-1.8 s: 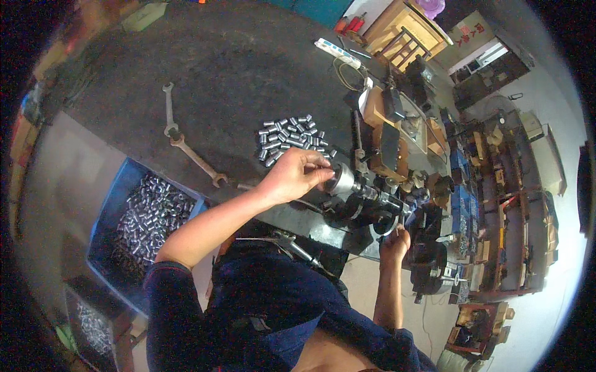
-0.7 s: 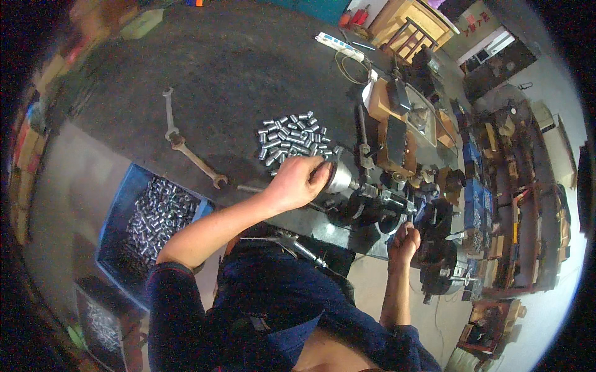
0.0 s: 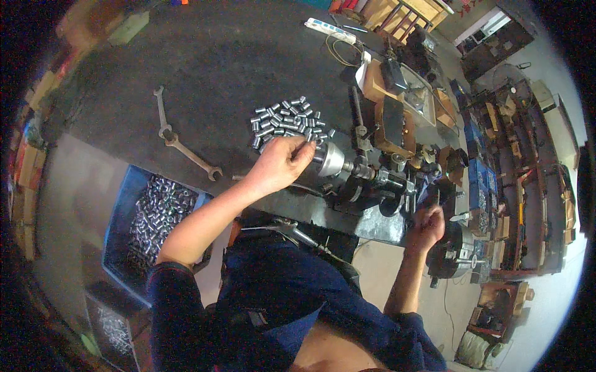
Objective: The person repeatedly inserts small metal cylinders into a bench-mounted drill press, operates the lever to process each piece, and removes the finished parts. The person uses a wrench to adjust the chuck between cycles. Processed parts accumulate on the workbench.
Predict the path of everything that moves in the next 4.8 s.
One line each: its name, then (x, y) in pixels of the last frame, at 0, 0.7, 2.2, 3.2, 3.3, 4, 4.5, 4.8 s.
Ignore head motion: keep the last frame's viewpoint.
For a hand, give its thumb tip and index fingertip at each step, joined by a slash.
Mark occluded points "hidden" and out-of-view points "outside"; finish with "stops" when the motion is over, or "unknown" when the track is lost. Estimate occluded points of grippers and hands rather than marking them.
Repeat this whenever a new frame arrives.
metal crank handle: (413, 202) (420, 200) (411, 196) (410, 201) (410, 200) (412, 186) (422, 179) (421, 178)
left hand: (313, 147)/(299, 160) (158, 211)/(154, 216) (313, 158)/(317, 150) (319, 158)/(322, 150) (318, 159)/(322, 150) (322, 143)/(309, 155) (322, 144)/(308, 159) (320, 145)/(307, 159)
right hand: (438, 210)/(430, 217) (442, 208)/(433, 215) (410, 201)/(404, 201) (427, 210)/(418, 213) (429, 209)/(421, 214) (409, 185)/(404, 180) (447, 177)/(438, 180) (446, 173)/(438, 177)

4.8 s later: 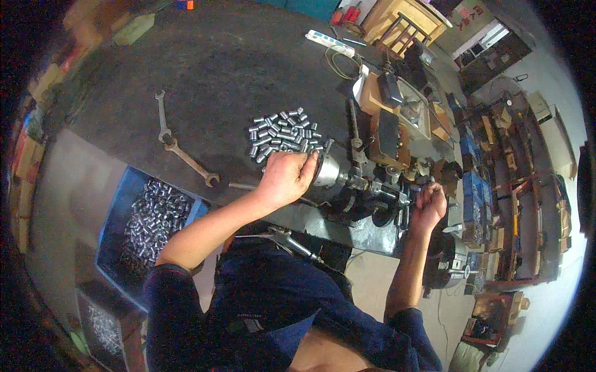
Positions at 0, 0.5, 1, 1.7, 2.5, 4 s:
metal crank handle: (415, 191) (413, 203) (410, 204) (406, 223) (412, 211) (410, 209)
right hand: (440, 186)/(432, 190) (443, 192)/(435, 201) (443, 195)/(433, 203) (433, 229)/(424, 236) (445, 205)/(433, 213) (440, 209)/(431, 215)

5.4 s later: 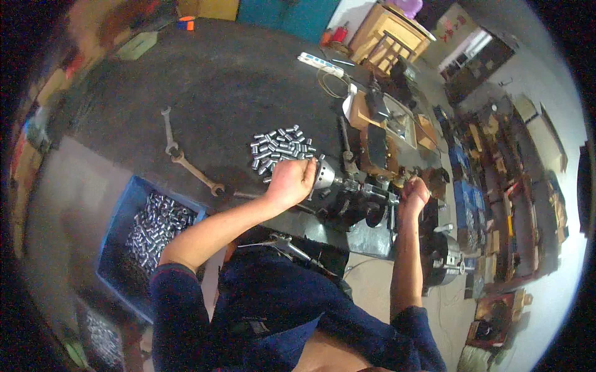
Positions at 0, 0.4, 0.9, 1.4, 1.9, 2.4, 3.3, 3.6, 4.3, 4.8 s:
metal air blow gun: (285, 245) (285, 245) (285, 245) (285, 245) (285, 245) (285, 245) (285, 245) (285, 245) (285, 245) (312, 252)
metal crank handle: (399, 191) (397, 194) (392, 188) (389, 211) (408, 208) (405, 195) (401, 212) (392, 204) (392, 215) (392, 215)
small metal cylinder: hidden hidden hidden hidden hidden hidden hidden hidden (266, 209) (220, 232)
left hand: (313, 161)/(304, 174) (304, 168)/(296, 183) (308, 164)/(300, 179) (298, 169)/(292, 176) (295, 162)/(292, 169) (292, 158)/(290, 167) (299, 165)/(291, 180) (301, 165)/(291, 181) (260, 209)/(262, 201) (217, 236)/(223, 227)
right hand: (415, 177)/(411, 181) (414, 179)/(407, 183) (402, 173)/(399, 175) (393, 214)/(388, 214) (411, 199)/(409, 198) (411, 185)/(407, 185) (418, 219)/(406, 224) (383, 209)/(380, 211) (341, 263)/(337, 250) (323, 274)/(317, 258)

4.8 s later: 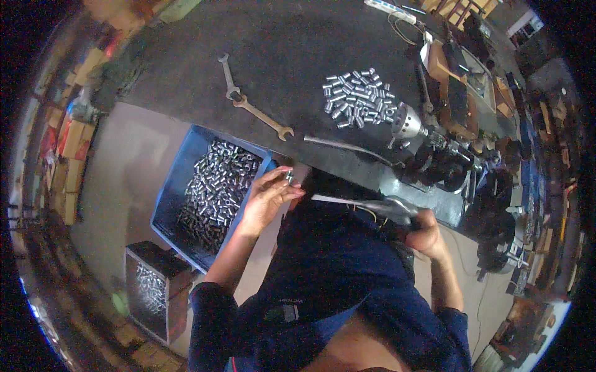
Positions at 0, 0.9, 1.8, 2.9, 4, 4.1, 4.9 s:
metal air blow gun: (386, 208) (383, 205) (299, 138) (313, 161) (314, 159) (313, 160) (372, 211)
metal crank handle: (473, 184) (473, 184) (473, 184) (478, 184) (481, 160) (484, 177) (471, 182)
small metal cylinder: (290, 176) (308, 183) hidden hidden hidden hidden hidden
left hand: (286, 180)/(293, 171) (311, 185)/(311, 185) (320, 168)/(308, 137) (327, 185)/(311, 176) (323, 183)/(309, 173) (322, 182)/(308, 174) (316, 164)/(314, 152)
right hand: (394, 235)/(391, 216) (387, 225)/(384, 214) (325, 193)/(319, 135) (475, 182)/(467, 173) (497, 153)/(492, 149) (505, 177)/(499, 172) (378, 229)/(369, 213)

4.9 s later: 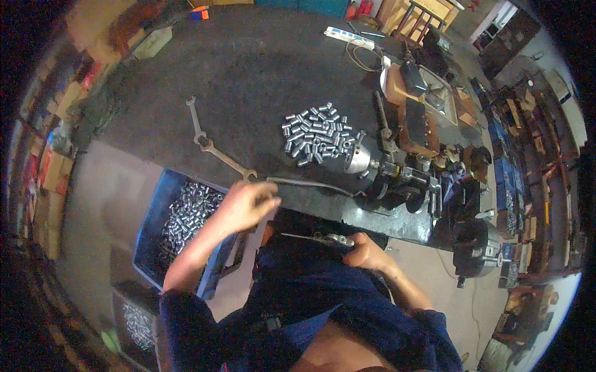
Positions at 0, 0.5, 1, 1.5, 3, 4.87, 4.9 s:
small metal cylinder: hidden hidden (291, 151) (348, 154) hidden hidden hidden
left hand: (279, 203)/(277, 191) (296, 159)/(294, 149) (290, 159)/(291, 149) (346, 151)/(348, 152) (347, 152)/(339, 158) (286, 153)/(284, 149) (285, 155)/(283, 151)
right hand: (346, 255)/(337, 241) (352, 252)/(348, 237) (374, 258)/(367, 242) (444, 201)/(436, 197) (437, 202)/(431, 198) (438, 202)/(431, 204) (438, 203)/(431, 204)

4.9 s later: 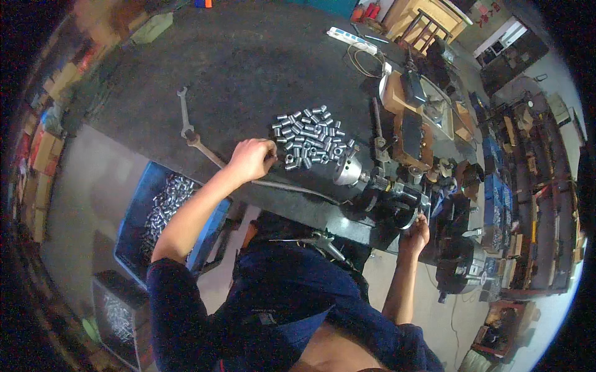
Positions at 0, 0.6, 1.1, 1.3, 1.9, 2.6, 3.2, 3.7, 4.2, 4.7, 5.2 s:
metal crank handle: (422, 210) (426, 209) (431, 211) (433, 194) (428, 211) (425, 203) (423, 211) (430, 210) (423, 214) (424, 213) (432, 204)
small metal cylinder: (274, 152) (334, 161) (335, 155) hidden hidden hidden hidden hidden hidden hidden hidden
small metal cylinder: hidden hidden hidden hidden hidden hidden hidden hidden (282, 136) (336, 163) hidden
left hand: (273, 157)/(271, 153) (332, 164)/(335, 157) (333, 160)/(334, 153) (338, 158)/(330, 165) (342, 156)/(328, 166) (338, 154)/(325, 165) (301, 151)/(289, 166) (217, 181)/(213, 179) (282, 143)/(276, 139) (333, 166)/(336, 160) (337, 159)/(329, 167)
right hand: (426, 217)/(419, 217) (427, 219)/(420, 218) (460, 211)/(449, 217) (457, 183)/(449, 181) (457, 216)/(445, 223) (424, 203)/(418, 202) (432, 219)/(424, 222) (457, 209)/(452, 212) (429, 223)/(421, 226) (428, 225)/(422, 226) (462, 194)/(454, 201)

